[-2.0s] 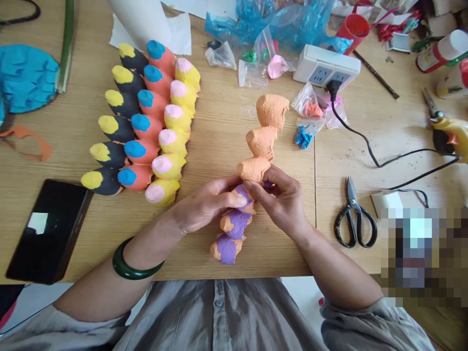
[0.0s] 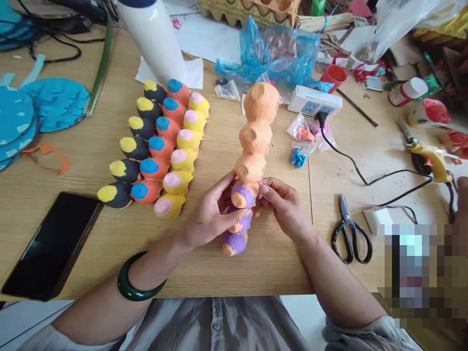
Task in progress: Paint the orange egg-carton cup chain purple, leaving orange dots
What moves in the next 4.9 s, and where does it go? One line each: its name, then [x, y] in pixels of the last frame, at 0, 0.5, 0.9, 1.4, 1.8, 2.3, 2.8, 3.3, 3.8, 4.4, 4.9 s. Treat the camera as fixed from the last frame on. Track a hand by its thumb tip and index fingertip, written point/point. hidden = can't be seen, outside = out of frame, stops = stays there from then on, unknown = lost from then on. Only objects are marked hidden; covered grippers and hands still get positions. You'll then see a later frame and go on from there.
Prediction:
orange and purple egg-carton cup chain: [247, 182] [246, 187] [245, 188] [241, 191] [241, 189] [242, 191] [239, 196] [240, 197] [239, 193] [239, 193] [243, 191]
left hand: [257, 211]/[252, 177] [261, 204]/[256, 195] [252, 198]/[254, 190] [248, 195]/[244, 194] [243, 193]/[241, 193] [244, 198]/[246, 200] [250, 203]/[243, 195] [249, 210]/[248, 204] unknown
right hand: [256, 184]/[256, 193] [246, 198]/[251, 206] [243, 201]/[248, 205] [240, 205]/[246, 209] [244, 203]/[246, 208] [245, 206]/[250, 209] [241, 200]/[249, 215] [243, 197]/[250, 214] [243, 193]/[251, 210] stops

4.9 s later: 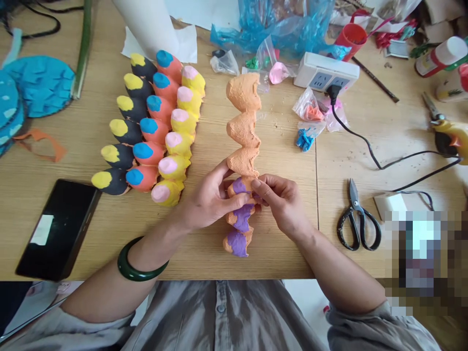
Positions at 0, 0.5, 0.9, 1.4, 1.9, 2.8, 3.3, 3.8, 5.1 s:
orange and purple egg-carton cup chain: [244, 175] [249, 170] [249, 169] [250, 167] [243, 155] [251, 166] [266, 189] [255, 199] [249, 179]
left hand: [258, 195]/[252, 170] [254, 191]/[257, 160] [256, 193]/[252, 146] [251, 191]/[252, 147] [244, 178]/[234, 129] [249, 192]/[246, 126] [244, 218]/[255, 141] [247, 208]/[259, 157] [241, 180]/[246, 141]
right hand: [246, 175]/[254, 198] [256, 168]/[265, 188] [255, 169]/[263, 190] [258, 168]/[266, 184] [257, 174]/[254, 182] [258, 197]/[259, 193] [264, 220]/[266, 205] [256, 224]/[253, 206] [256, 202]/[258, 207]

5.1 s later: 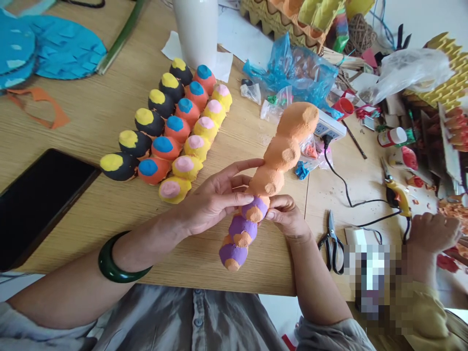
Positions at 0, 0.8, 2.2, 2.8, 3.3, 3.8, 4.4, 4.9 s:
orange and purple egg-carton cup chain: [261, 195] [262, 183] [251, 182] stops
lump of purple clay: hidden hidden [264, 206] [276, 195] [271, 203] [260, 204] [254, 201] [249, 196]
left hand: [260, 195]/[267, 163] [257, 196]/[257, 158] [260, 197]/[262, 205] [263, 205]/[276, 206] [269, 205]/[263, 211] [264, 201]/[264, 198] [265, 207]/[266, 202] [266, 201]/[252, 195]
right hand: [263, 216]/[259, 220] [276, 191]/[273, 206] [270, 194]/[247, 182] [282, 185]/[265, 167] [273, 191]/[253, 175] [268, 196]/[252, 172] [301, 193]/[272, 165] [302, 197]/[276, 162]

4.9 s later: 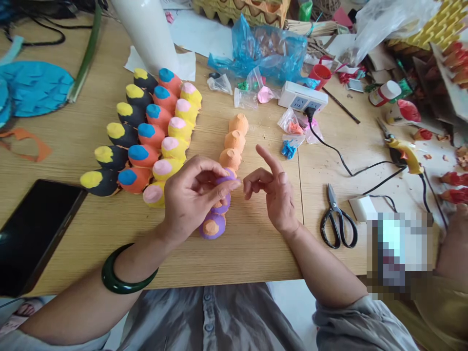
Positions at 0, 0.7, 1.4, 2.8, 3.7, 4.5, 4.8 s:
lump of purple clay: [225, 181] [237, 192] [240, 186] [239, 190] [253, 181] hidden hidden
left hand: [244, 183]/[228, 179] [244, 179]/[237, 163] [239, 178]/[245, 179] [243, 181]/[239, 183] [227, 166]/[230, 170] [224, 164]/[223, 152] [237, 179]/[227, 159]
right hand: [280, 170]/[251, 143] [236, 199]/[230, 186] [243, 186]/[234, 192] [242, 183]/[235, 195] [249, 179]/[243, 183] [239, 175]/[242, 185] [234, 177]/[238, 185]

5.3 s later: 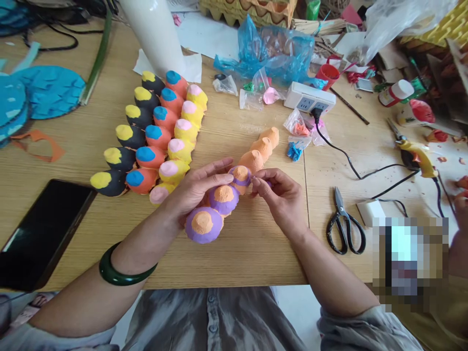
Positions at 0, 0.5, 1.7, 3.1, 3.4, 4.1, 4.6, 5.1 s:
left hand: [236, 175]/[239, 163] [236, 172]/[239, 168] [243, 188]/[242, 183] [242, 183]/[245, 176] [242, 179]/[245, 166] [248, 179]/[247, 176] [242, 178]/[244, 159] [243, 178]/[245, 169]
right hand: [249, 177]/[250, 181] [246, 188]/[238, 187] [244, 191]/[239, 189] [242, 183]/[244, 193] [244, 184]/[246, 191] [255, 173]/[252, 195] [245, 181]/[249, 194] [241, 187]/[248, 192]

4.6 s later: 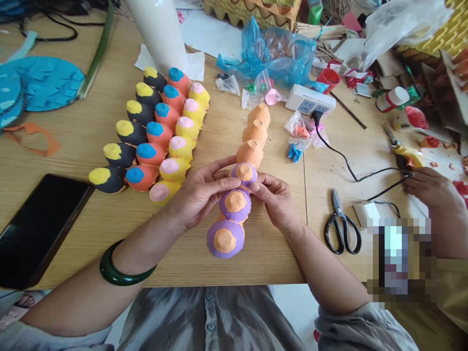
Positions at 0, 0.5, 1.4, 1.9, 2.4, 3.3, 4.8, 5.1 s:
orange and purple egg-carton cup chain: [246, 166] [247, 166] [245, 166] [246, 165] [238, 159] [233, 168] [230, 165] [230, 165]
lump of purple clay: [262, 188] [263, 187] [261, 186] [265, 179] [268, 171] [264, 181] [259, 182] hidden
small bit of purple clay: hidden hidden hidden hidden hidden hidden [235, 170] [218, 152]
left hand: [245, 178]/[246, 159] [245, 177]/[247, 168] [245, 179]/[242, 157] [246, 177]/[243, 155] [233, 169]/[238, 153] [235, 175]/[236, 162] [235, 166]/[236, 171] [220, 156]/[221, 155]
right hand: [248, 181]/[251, 194] [243, 186]/[250, 191] [238, 190]/[251, 192] [252, 181]/[250, 188] [258, 173]/[259, 167] [263, 167]/[253, 187] [254, 174]/[251, 176] [251, 176]/[247, 178]

